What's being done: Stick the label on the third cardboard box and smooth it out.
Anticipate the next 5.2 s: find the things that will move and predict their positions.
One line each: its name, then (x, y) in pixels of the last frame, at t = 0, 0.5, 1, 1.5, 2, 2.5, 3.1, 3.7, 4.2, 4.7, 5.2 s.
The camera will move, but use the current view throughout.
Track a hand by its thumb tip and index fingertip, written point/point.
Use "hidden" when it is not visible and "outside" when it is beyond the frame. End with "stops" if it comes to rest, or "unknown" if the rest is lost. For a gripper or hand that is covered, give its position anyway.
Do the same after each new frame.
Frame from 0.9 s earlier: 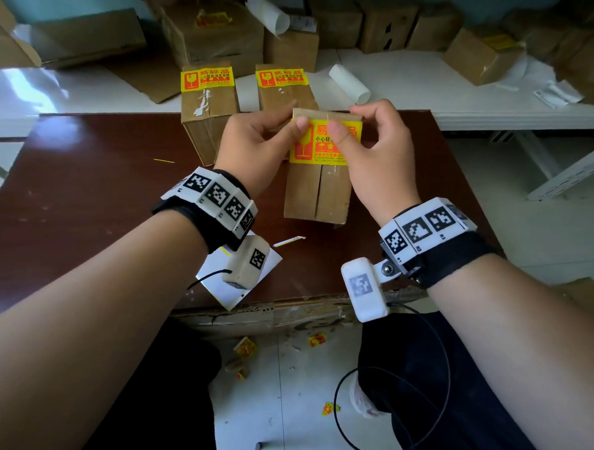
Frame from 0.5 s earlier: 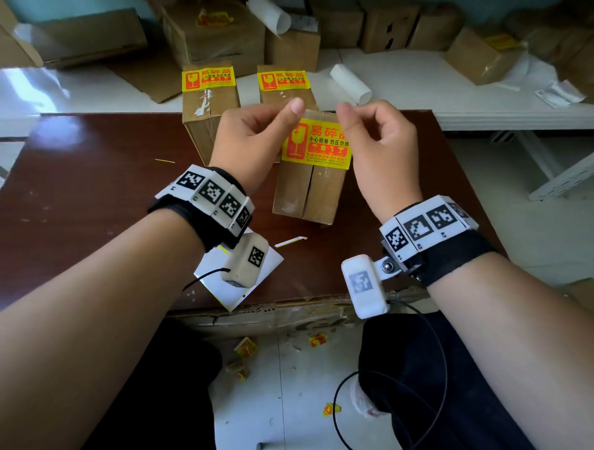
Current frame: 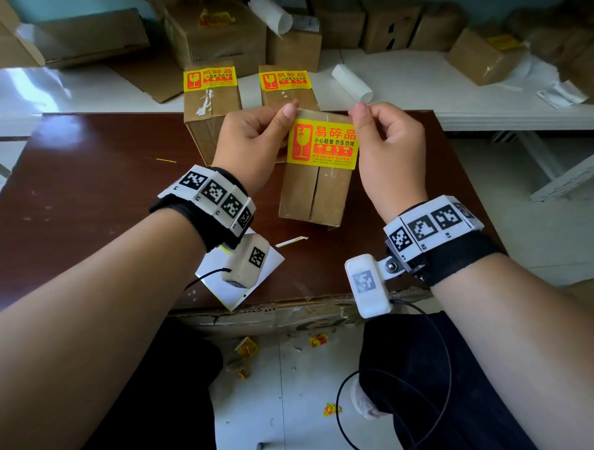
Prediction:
left hand: (290, 110)/(302, 116) (293, 114)/(294, 108) (299, 139)/(292, 108) (293, 161)/(293, 115) (298, 134)/(295, 122) (297, 116)/(295, 122) (290, 115)/(290, 126) (297, 119)/(291, 123) (291, 117)/(296, 119) (293, 120)/(292, 122) (283, 132)/(288, 117)
right hand: (364, 106)/(351, 133) (353, 109)/(350, 126) (355, 107)/(353, 124) (353, 105)/(352, 122) (318, 140)/(349, 120) (344, 166)/(348, 115) (351, 143)/(341, 115) (341, 133)/(349, 113) (343, 126)/(349, 115) (358, 135)/(348, 117) (362, 141)/(349, 117)

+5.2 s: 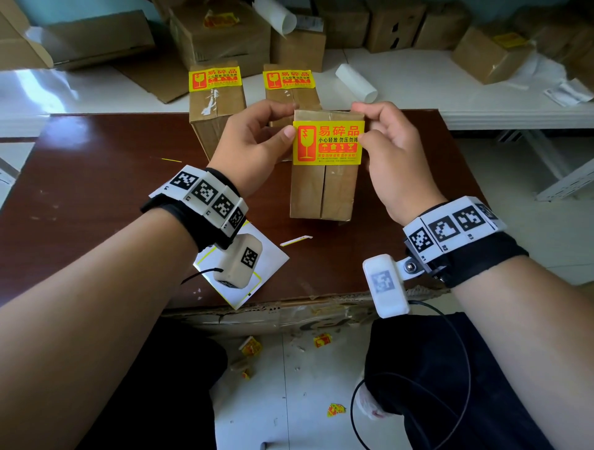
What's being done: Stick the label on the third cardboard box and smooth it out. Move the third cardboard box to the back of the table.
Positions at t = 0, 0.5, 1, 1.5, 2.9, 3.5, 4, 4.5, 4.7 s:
small cardboard box with yellow fragile label: (325, 166) (326, 165) (326, 167) (324, 166) (326, 168) (318, 170) (321, 198) (319, 203) (319, 203)
left hand: (288, 131)/(293, 116) (290, 152)/(291, 114) (294, 148)/(295, 118) (307, 149)/(298, 114) (305, 125)/(296, 115) (291, 141)/(295, 131) (294, 168)/(295, 162) (227, 141)/(237, 137) (230, 152)/(242, 157)
right hand: (367, 140)/(353, 116) (360, 161)/(352, 115) (359, 137)/(354, 113) (341, 162)/(351, 113) (348, 152)/(355, 114) (356, 128)/(364, 111) (351, 160)/(345, 152) (421, 120)/(415, 118) (421, 132)/(407, 148)

